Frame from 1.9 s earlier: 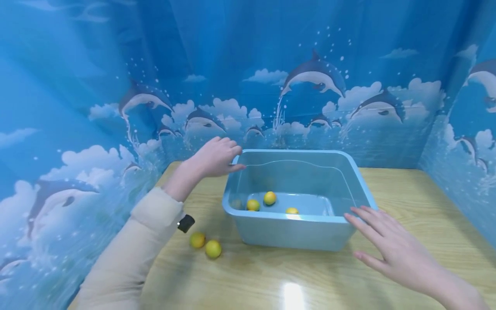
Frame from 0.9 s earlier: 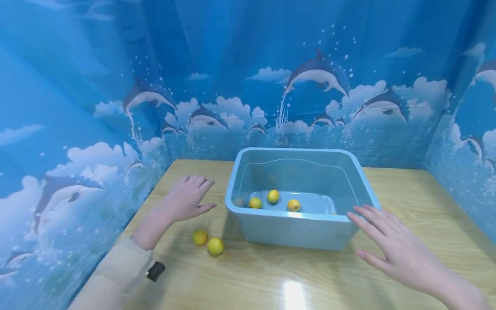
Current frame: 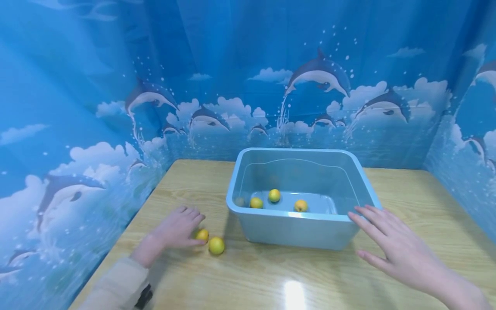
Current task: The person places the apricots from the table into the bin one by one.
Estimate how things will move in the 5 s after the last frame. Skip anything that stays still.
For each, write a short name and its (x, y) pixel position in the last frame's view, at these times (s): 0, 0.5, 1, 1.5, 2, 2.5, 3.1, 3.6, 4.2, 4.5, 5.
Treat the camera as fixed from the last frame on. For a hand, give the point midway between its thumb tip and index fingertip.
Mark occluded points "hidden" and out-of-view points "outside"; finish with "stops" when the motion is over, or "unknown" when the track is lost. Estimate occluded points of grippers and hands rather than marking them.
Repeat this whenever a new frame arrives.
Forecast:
orange-yellow apricot: (201, 236) (201, 236) (202, 231) (203, 216) (208, 199) (213, 182) (226, 167) (245, 156) (258, 151) (258, 145) (264, 158)
left hand: (203, 231) (199, 239) (201, 233) (203, 217) (208, 202) (212, 186) (226, 171) (244, 160) (257, 155) (257, 149) (261, 144)

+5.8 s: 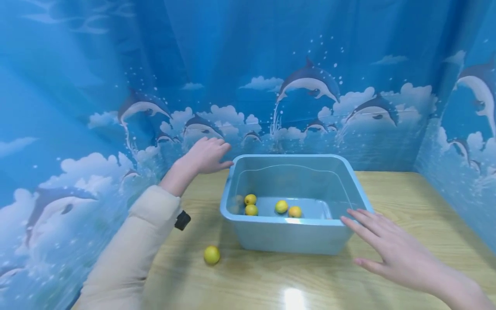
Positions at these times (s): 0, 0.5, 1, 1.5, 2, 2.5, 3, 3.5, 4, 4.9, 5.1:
greenish-yellow apricot: (212, 255) (212, 255) (212, 255) (212, 255) (212, 255) (213, 253) (213, 253) (209, 234) (206, 213) (221, 169) (228, 159)
left hand: (230, 159) (212, 170) (207, 191) (206, 216) (213, 238) (214, 250) (213, 255) (210, 238) (206, 216) (221, 172) (226, 164)

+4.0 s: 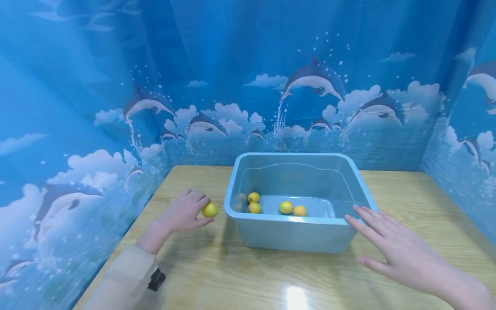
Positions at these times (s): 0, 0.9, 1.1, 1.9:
greenish-yellow apricot: (210, 210) (225, 167) (232, 157) (262, 143)
left hand: (210, 214) (224, 170) (230, 162) (261, 148)

